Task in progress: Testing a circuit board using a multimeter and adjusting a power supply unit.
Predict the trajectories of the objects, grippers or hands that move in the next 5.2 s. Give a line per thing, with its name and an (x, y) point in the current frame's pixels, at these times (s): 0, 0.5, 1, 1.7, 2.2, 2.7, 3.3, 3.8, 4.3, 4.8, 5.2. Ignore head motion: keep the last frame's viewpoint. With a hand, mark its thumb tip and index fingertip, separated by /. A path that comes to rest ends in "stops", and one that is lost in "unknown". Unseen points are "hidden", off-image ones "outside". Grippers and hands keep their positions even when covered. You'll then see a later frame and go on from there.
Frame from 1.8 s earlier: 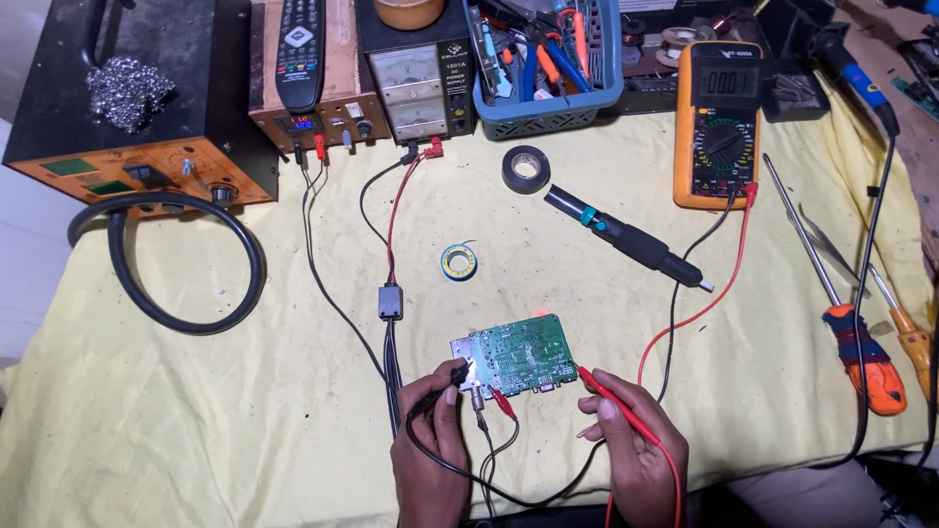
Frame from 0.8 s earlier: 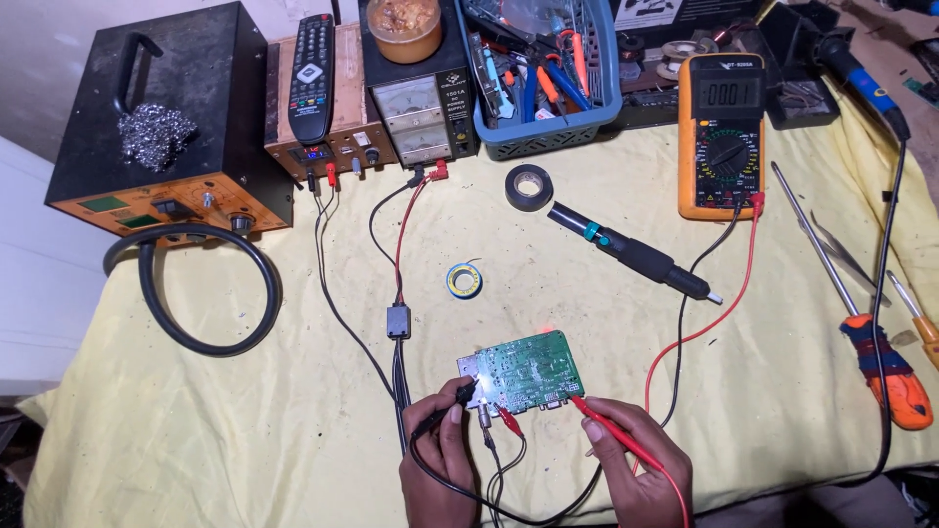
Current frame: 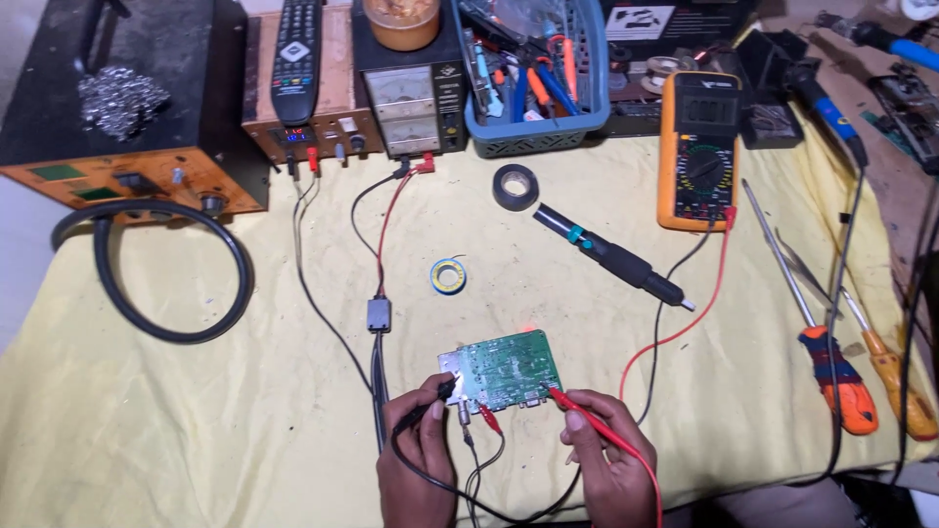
red multimeter probe: (580, 414) (572, 416) (562, 423) (538, 426) (536, 425) (535, 427) (535, 428) (535, 428) (563, 406) (546, 381) (541, 386)
right hand: (574, 414)/(566, 399) (561, 421)/(552, 400) (557, 429)/(540, 403) (529, 428)/(513, 401) (526, 429)/(512, 403) (526, 427)/(510, 402) (527, 428)/(509, 403) (526, 431)/(511, 403) (544, 434)/(528, 405) (528, 410)/(518, 414) (525, 410)/(515, 417)

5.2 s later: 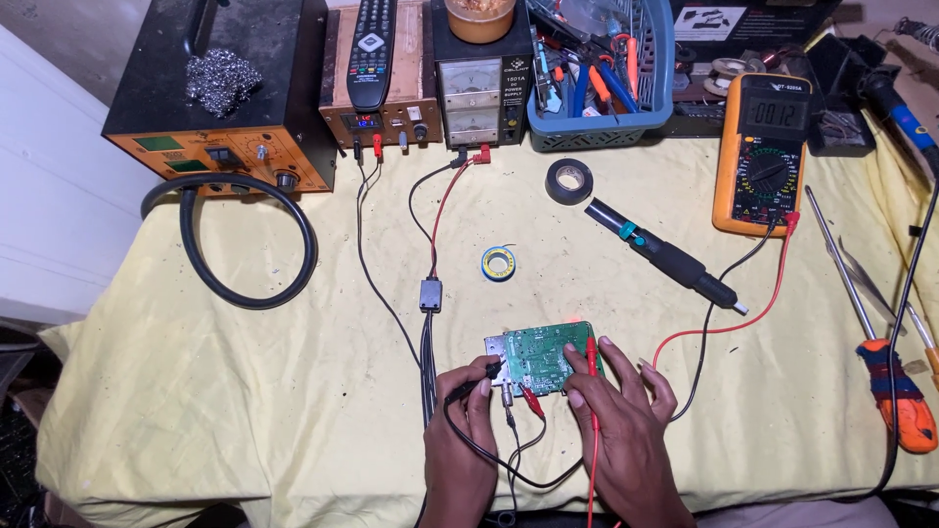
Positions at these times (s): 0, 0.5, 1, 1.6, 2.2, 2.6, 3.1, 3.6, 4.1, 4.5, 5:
red multimeter probe: (593, 371) (594, 372) (593, 370) (593, 371) (591, 370) (594, 371) (620, 378) (637, 380) (641, 387) stops
right hand: (575, 393)/(564, 399) (575, 393)/(563, 398) (576, 393)/(564, 398) (575, 395)/(562, 397) (573, 396)/(560, 394) (577, 398)/(558, 385) (614, 405)/(612, 353) (639, 386)/(626, 361) (644, 388)/(622, 370) (637, 386)/(614, 367) (635, 386)/(611, 368)

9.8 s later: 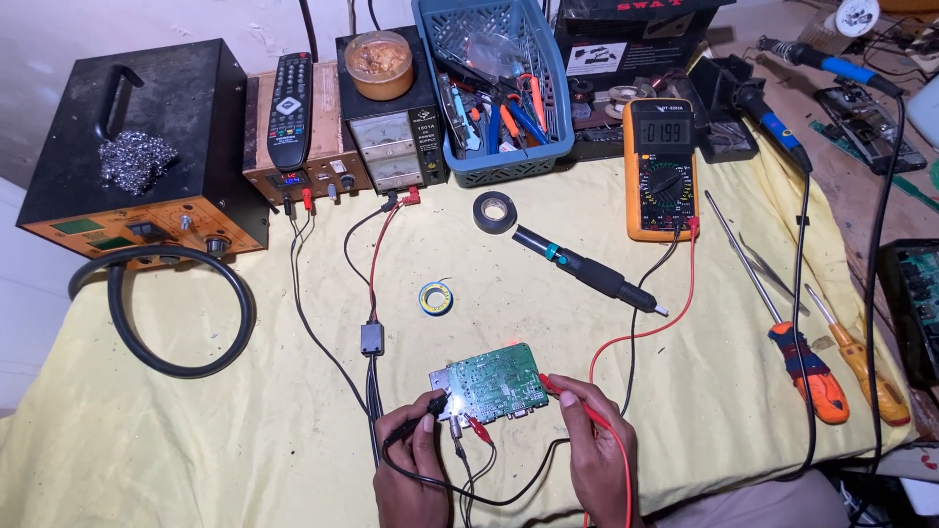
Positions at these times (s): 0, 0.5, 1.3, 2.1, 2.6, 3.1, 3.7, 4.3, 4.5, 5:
right hand: (566, 395)/(545, 383) (567, 397)/(547, 383) (566, 394)/(548, 377) (556, 400)/(536, 383) (556, 400)/(537, 385) (556, 400)/(536, 387) (560, 394)/(542, 386) (560, 395)/(541, 387) (560, 394)/(541, 386) (547, 406)/(529, 387)

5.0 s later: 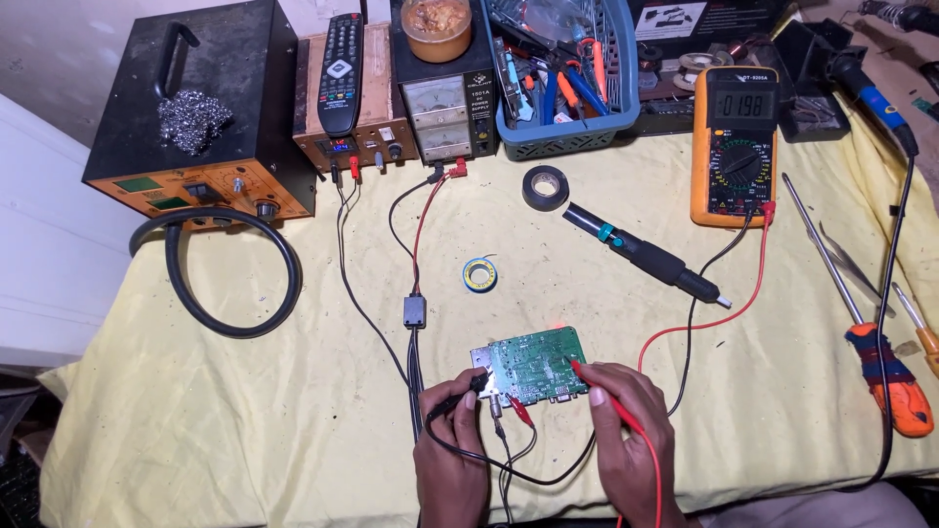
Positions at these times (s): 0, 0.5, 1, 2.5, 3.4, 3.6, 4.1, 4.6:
red multimeter probe: (603, 390) (576, 392) (577, 391) (579, 381) (579, 379) (579, 381) (579, 387) (579, 390)
right hand: (598, 391)/(579, 370) (569, 391)/(551, 371) (571, 390)/(551, 372) (574, 375)/(549, 368) (574, 372)/(550, 369) (571, 374)/(550, 369) (566, 380)/(545, 371) (568, 385)/(547, 373)

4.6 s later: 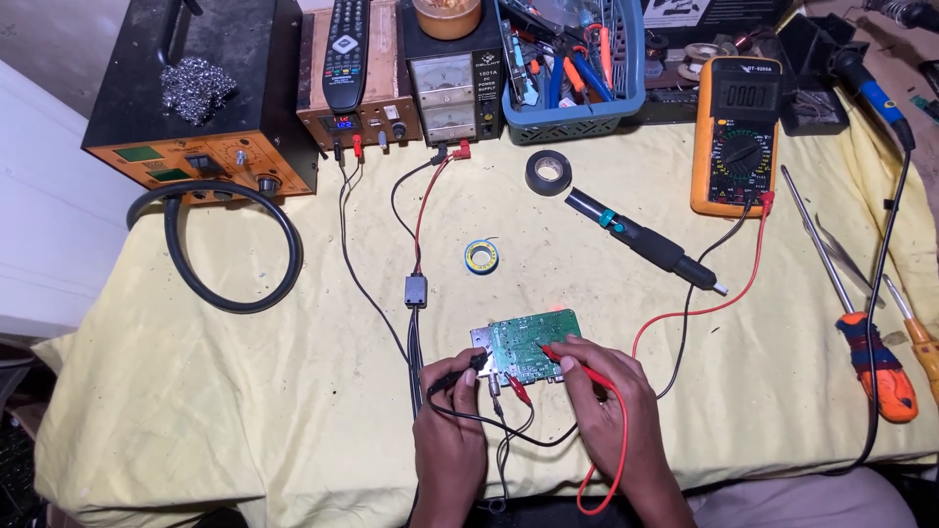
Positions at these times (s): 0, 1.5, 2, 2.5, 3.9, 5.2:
red multimeter probe: (578, 367) (575, 372) (577, 373) (577, 375) (620, 354) (613, 358)
right hand: (567, 361)/(547, 351) (567, 367)/(547, 356) (568, 369)/(549, 356) (568, 371)/(548, 356) (620, 367)/(609, 336) (619, 374)/(602, 337)

